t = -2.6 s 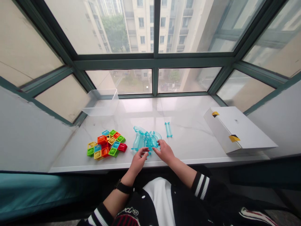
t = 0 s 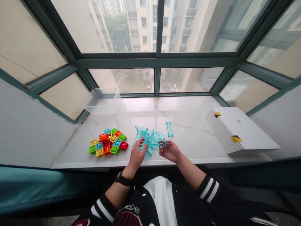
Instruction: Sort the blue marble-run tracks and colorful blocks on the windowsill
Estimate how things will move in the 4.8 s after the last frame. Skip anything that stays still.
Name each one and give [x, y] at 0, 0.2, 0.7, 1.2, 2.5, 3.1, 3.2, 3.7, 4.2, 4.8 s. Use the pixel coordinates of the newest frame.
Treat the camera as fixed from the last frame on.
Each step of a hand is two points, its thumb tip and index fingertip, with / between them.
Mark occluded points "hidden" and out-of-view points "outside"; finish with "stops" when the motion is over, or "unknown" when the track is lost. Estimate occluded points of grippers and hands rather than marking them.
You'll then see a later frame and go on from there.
wavy translucent blue track: [154, 141] [151, 143] [152, 143] [163, 140] [189, 129] stops
left hand: [146, 144]/[144, 137] [141, 140]/[141, 136] [141, 139]/[142, 136] [150, 143]/[149, 136] [146, 145]/[147, 141] [146, 145]/[146, 142] [146, 145]/[146, 141] [149, 149]/[148, 145] [156, 153]/[157, 148] [155, 152]/[155, 145]
right hand: [165, 140]/[160, 143] [163, 144]/[158, 147] [160, 151]/[159, 142] [172, 149]/[171, 141] [189, 136]/[193, 133] [190, 138]/[196, 134] [191, 138]/[197, 135] [175, 145]/[174, 145] [163, 149]/[160, 143] [159, 146]/[158, 145]

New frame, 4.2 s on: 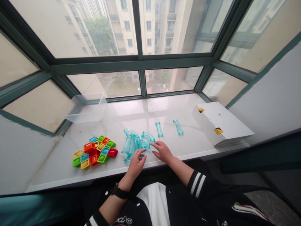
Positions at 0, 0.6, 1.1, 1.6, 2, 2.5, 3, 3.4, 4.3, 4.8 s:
curved translucent blue track: [144, 143] [144, 143] [146, 144] [149, 145] [150, 145] [155, 141] [170, 126] [170, 127] stops
left hand: [147, 156]/[147, 151] [146, 155]/[145, 148] [145, 156]/[143, 147] [144, 154]/[142, 146] [144, 152]/[144, 145] [154, 151]/[154, 143] [174, 139]/[171, 132] [176, 141]/[170, 134] [173, 145]/[172, 135] [159, 155]/[162, 146]
right hand: [154, 151]/[150, 145] [150, 149]/[149, 147] [152, 142]/[154, 142] [157, 142]/[157, 142] [158, 145]/[159, 144] [159, 145]/[159, 145] [173, 135]/[171, 134] [172, 136]/[170, 134] [174, 137]/[172, 132] [181, 137]/[181, 132]

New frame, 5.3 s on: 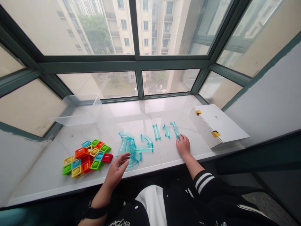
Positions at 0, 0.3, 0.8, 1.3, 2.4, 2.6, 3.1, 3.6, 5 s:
curved translucent blue track: [148, 139] [148, 139] [148, 139] [148, 139] [147, 137] [148, 136] [151, 138] [149, 141] [144, 147]
left hand: [129, 161]/[130, 154] [128, 162]/[129, 155] [128, 163]/[129, 156] [125, 161]/[125, 155] [124, 161]/[126, 157] [128, 161]/[130, 157] [139, 163]/[141, 157] [147, 166]/[149, 152] [145, 154]/[145, 153]
right hand: [178, 140]/[178, 136] [178, 140]/[178, 136] [178, 140]/[178, 136] [170, 147]/[169, 144] [149, 146]/[146, 139] [149, 145]/[147, 138] [153, 148]/[150, 141] [153, 150]/[149, 144] [151, 154]/[149, 148]

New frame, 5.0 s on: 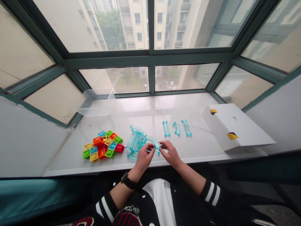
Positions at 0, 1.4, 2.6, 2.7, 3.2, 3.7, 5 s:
curved translucent blue track: [153, 141] [177, 125] stops
left hand: [155, 148]/[155, 148] [179, 138]/[177, 130] [179, 139]/[176, 130] [179, 139]/[175, 130] [177, 140]/[173, 130] [161, 145]/[159, 137] [145, 154]/[144, 148]
right hand: [160, 149]/[158, 143] [182, 134]/[179, 133] [181, 135]/[178, 131] [181, 135]/[178, 130] [181, 135]/[179, 130] [181, 135]/[180, 129] [161, 154]/[157, 147]

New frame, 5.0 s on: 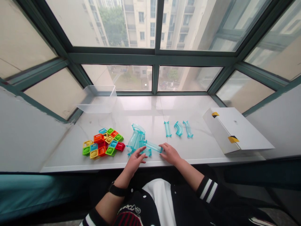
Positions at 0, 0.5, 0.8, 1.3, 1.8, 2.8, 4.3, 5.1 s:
straight translucent blue track: [153, 147] [157, 147] [159, 146] [160, 142] [160, 140] [163, 134] [168, 128] [168, 128]
left hand: [147, 153]/[146, 147] [152, 155]/[148, 146] [151, 155]/[147, 146] [152, 156]/[150, 147] [154, 154]/[152, 157] [166, 155]/[167, 143] [172, 142]/[168, 133] [171, 143]/[167, 133]
right hand: [162, 154]/[159, 147] [166, 155]/[162, 148] [167, 154]/[164, 147] [168, 149]/[166, 146] [167, 150]/[162, 148] [165, 147]/[166, 139] [173, 134]/[171, 131] [172, 135]/[171, 131]

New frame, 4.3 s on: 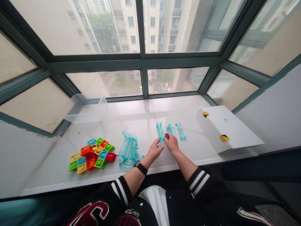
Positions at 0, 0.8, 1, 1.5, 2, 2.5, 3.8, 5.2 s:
right hand: [166, 138]/[164, 135] [165, 139]/[164, 135] [165, 142]/[164, 136] [165, 144]/[164, 137] [165, 144]/[164, 136] [164, 144]/[164, 136] [165, 144]/[164, 136] [167, 146]/[167, 138]

